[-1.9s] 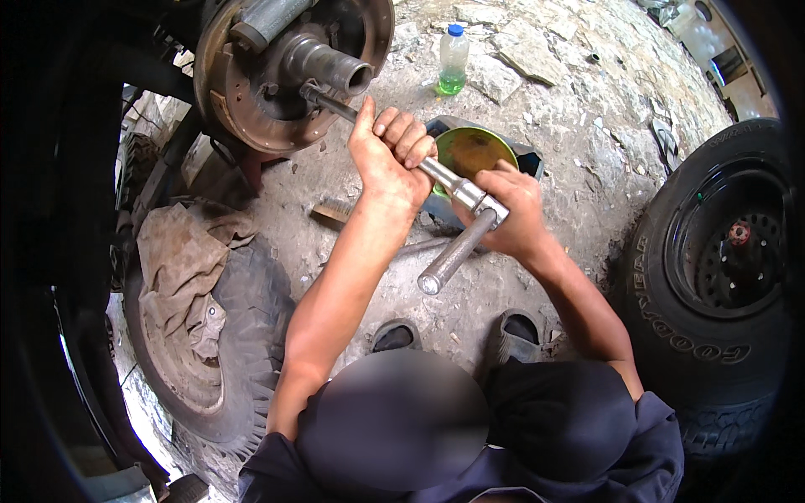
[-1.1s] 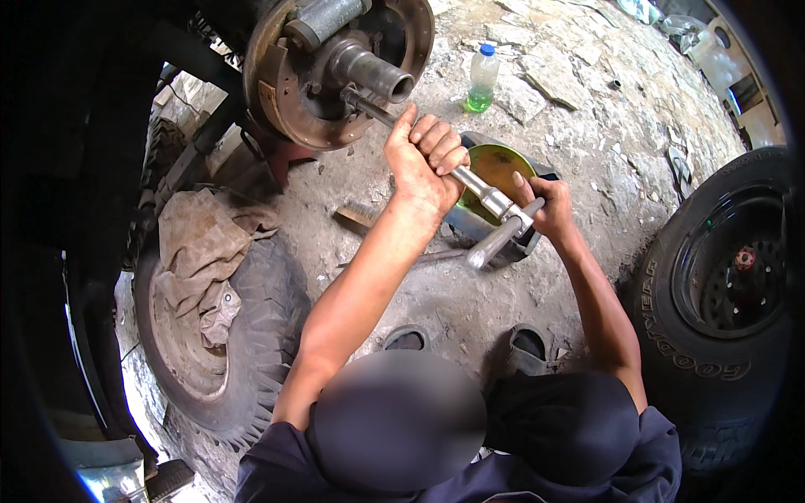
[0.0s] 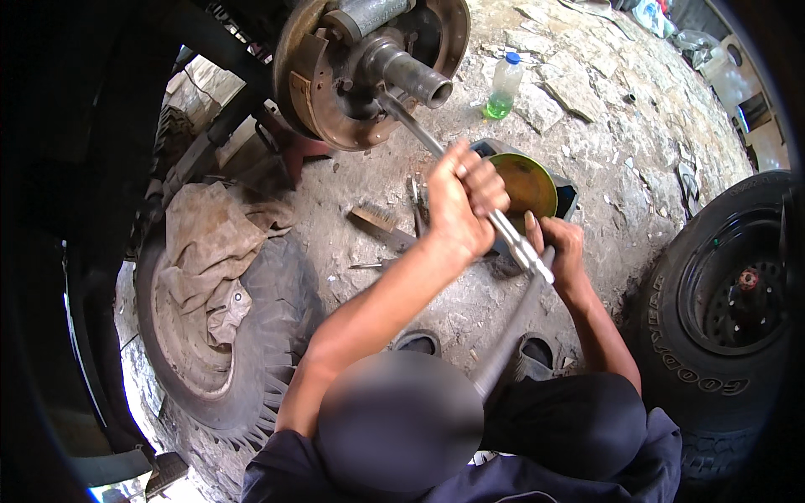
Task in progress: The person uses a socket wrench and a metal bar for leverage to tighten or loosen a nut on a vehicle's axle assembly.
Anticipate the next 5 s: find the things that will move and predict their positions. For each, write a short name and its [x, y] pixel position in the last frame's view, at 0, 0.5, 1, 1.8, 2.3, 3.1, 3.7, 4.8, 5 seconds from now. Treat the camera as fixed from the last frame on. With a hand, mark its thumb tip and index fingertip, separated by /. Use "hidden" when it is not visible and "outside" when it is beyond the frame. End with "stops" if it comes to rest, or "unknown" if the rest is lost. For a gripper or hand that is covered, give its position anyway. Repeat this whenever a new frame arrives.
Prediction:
steel socket wrench with sliding T-bar: [508, 231] [505, 232] [504, 227] [537, 184] [520, 201] [515, 201] [518, 194] [524, 222] [534, 222]
left hand: [465, 141]/[459, 180] [459, 141]/[440, 177] [449, 128]/[438, 166] [462, 100]/[453, 140] [454, 109]/[438, 145] [454, 107]/[447, 137] [460, 117]/[452, 141] [470, 145]/[465, 173] [490, 151]/[478, 182]
right hand: [531, 222]/[546, 246] [570, 176]/[591, 201] [583, 182]/[591, 180] [589, 118]/[599, 119] [580, 132]/[588, 132] [568, 161]/[583, 167] [575, 144]/[582, 157] [561, 222]/[519, 229] [560, 235]/[541, 223]

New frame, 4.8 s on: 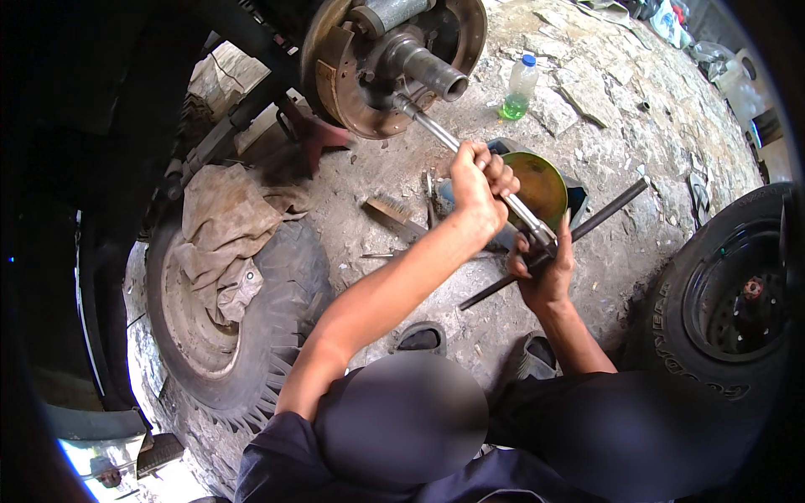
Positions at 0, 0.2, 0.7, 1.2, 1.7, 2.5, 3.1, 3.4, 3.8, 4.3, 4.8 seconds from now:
steel socket wrench with sliding T-bar: [527, 216] [536, 216] [502, 184] [492, 189] [517, 201] [497, 201] [492, 191] [510, 218] [478, 169] [510, 197] [494, 179]
left hand: [478, 141]/[473, 167] [496, 147]/[484, 176] [458, 106]/[448, 141] [445, 106]/[448, 135] [459, 119]/[454, 140] [513, 245]/[533, 268] [642, 196]/[607, 218] [622, 166]/[590, 183] [634, 173]/[609, 177] [445, 148]/[455, 147] [434, 117]/[439, 109]
right hand: [563, 218]/[522, 223] [561, 229]/[544, 218] [530, 229]/[513, 183] [527, 232]/[525, 216] [542, 185]/[544, 171] [528, 199]/[537, 207] [478, 240]/[484, 251] [457, 250]/[442, 274] [540, 201]/[519, 215] [541, 252]/[538, 214] [528, 233]/[509, 186]

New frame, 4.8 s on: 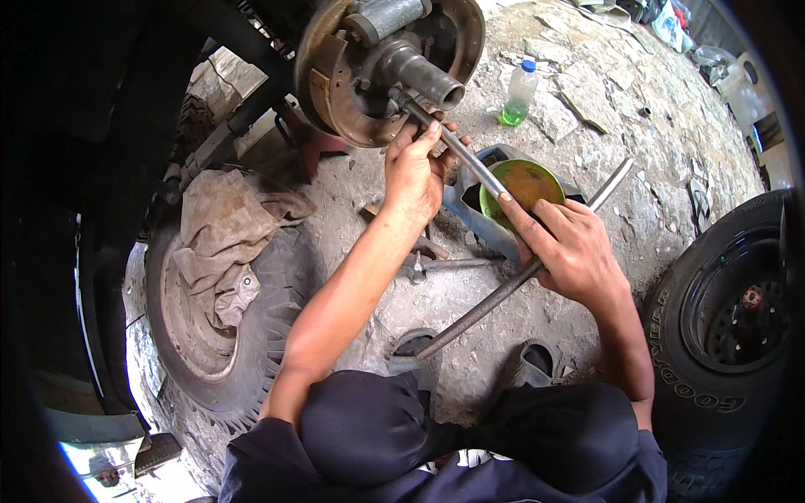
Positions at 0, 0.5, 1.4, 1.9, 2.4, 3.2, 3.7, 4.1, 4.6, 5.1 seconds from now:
steel socket wrench with sliding T-bar: [496, 189] [501, 185] [461, 165] [464, 160] [524, 212] [502, 182] [514, 195] [467, 178] [516, 203] [515, 221]
left hand: [436, 124]/[441, 116] [480, 253]/[475, 191] [546, 263]/[568, 254] [607, 183]/[596, 187] [491, 178]/[496, 159] [458, 161]/[447, 134] [498, 292]/[507, 257] [561, 233]/[583, 218] [616, 168]/[597, 164] [457, 151]/[461, 148]
right hand: [529, 245]/[510, 198] [528, 226]/[502, 197] [521, 198]/[528, 223] [538, 211]/[510, 215] [540, 243]/[543, 217] [524, 220]/[502, 191] [529, 214]/[509, 180] [499, 216]/[505, 238] [543, 204]/[511, 206] [528, 254]/[530, 222]

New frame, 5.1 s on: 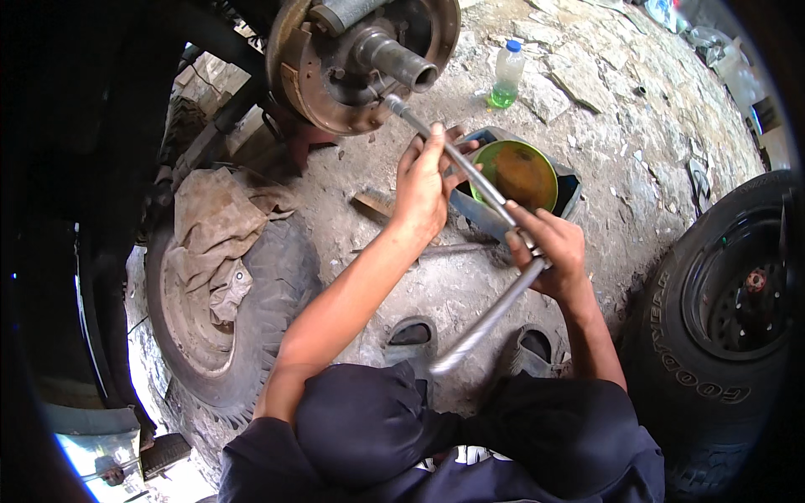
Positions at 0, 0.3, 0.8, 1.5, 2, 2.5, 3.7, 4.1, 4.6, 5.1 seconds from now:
steel socket wrench with sliding T-bar: [497, 202] [479, 197] [468, 176] [477, 175] [492, 168] [456, 157] [483, 202] [486, 178] [490, 176] [481, 181]
left hand: [433, 133]/[439, 131] [426, 129]/[434, 120] [412, 111]/[421, 103] [414, 115]/[420, 101] [491, 291]/[513, 258] [602, 174]/[610, 168] [438, 139]/[446, 139] [430, 120]/[438, 115] [434, 124]/[440, 117] [417, 122]/[426, 103]
right hand: [512, 236]/[512, 202] [502, 243]/[488, 211] [499, 226]/[479, 190] [507, 210]/[473, 182] [518, 197]/[496, 144] [458, 230]/[462, 265] [508, 252]/[483, 229] [516, 220]/[482, 204] [515, 215]/[483, 202] [507, 218]/[478, 206]

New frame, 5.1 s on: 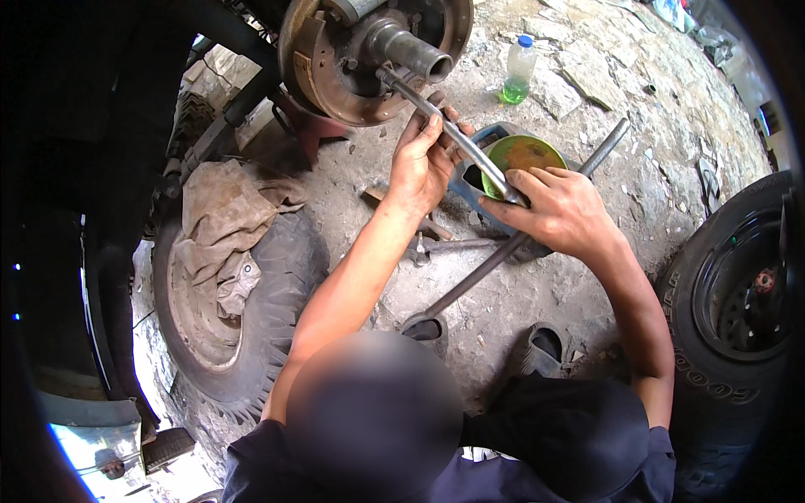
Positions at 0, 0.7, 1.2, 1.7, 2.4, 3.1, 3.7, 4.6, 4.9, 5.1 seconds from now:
steel socket wrench with sliding T-bar: [493, 175] [490, 160] [454, 141] [506, 193] [491, 185] [484, 159] [490, 164] [478, 146] [522, 193] [525, 191]
left hand: [429, 116]/[437, 97] [497, 284]/[500, 231] [539, 215]/[562, 201] [604, 163]/[586, 161] [426, 106]/[435, 103] [417, 102]/[427, 91] [490, 299]/[481, 225] [609, 178]/[626, 177] [629, 148]/[628, 147] [630, 144]/[619, 145]
right hand: [519, 212]/[490, 199] [524, 197]/[491, 172] [510, 184]/[520, 205] [519, 199]/[488, 200] [514, 226]/[505, 183] [524, 205]/[500, 170] [519, 212]/[502, 160] [504, 208]/[502, 229] [489, 219]/[490, 253] [485, 226]/[488, 257]

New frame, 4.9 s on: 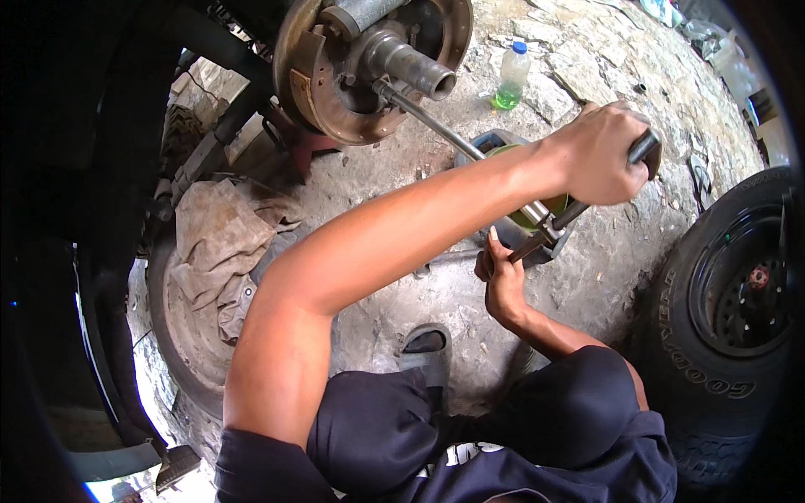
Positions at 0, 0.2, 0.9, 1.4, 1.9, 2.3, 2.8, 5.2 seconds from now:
steel socket wrench with sliding T-bar: [531, 207] [533, 205] [489, 179] [506, 206] [489, 179] [496, 169] [515, 194] [507, 180]
left hand: [638, 166]/[636, 164] [637, 161]/[626, 161] [620, 211]/[617, 188] [463, 136]/[461, 129] [428, 114]/[424, 96] [517, 313]/[515, 248] [509, 273]/[526, 271] [481, 336]/[509, 323]
right hand: [496, 230]/[497, 264] [492, 238]/[495, 268] [541, 238]/[535, 233] [527, 253]/[523, 221] [529, 226]/[502, 193] [530, 221]/[511, 180] [562, 163]/[587, 174] [519, 227]/[508, 169]

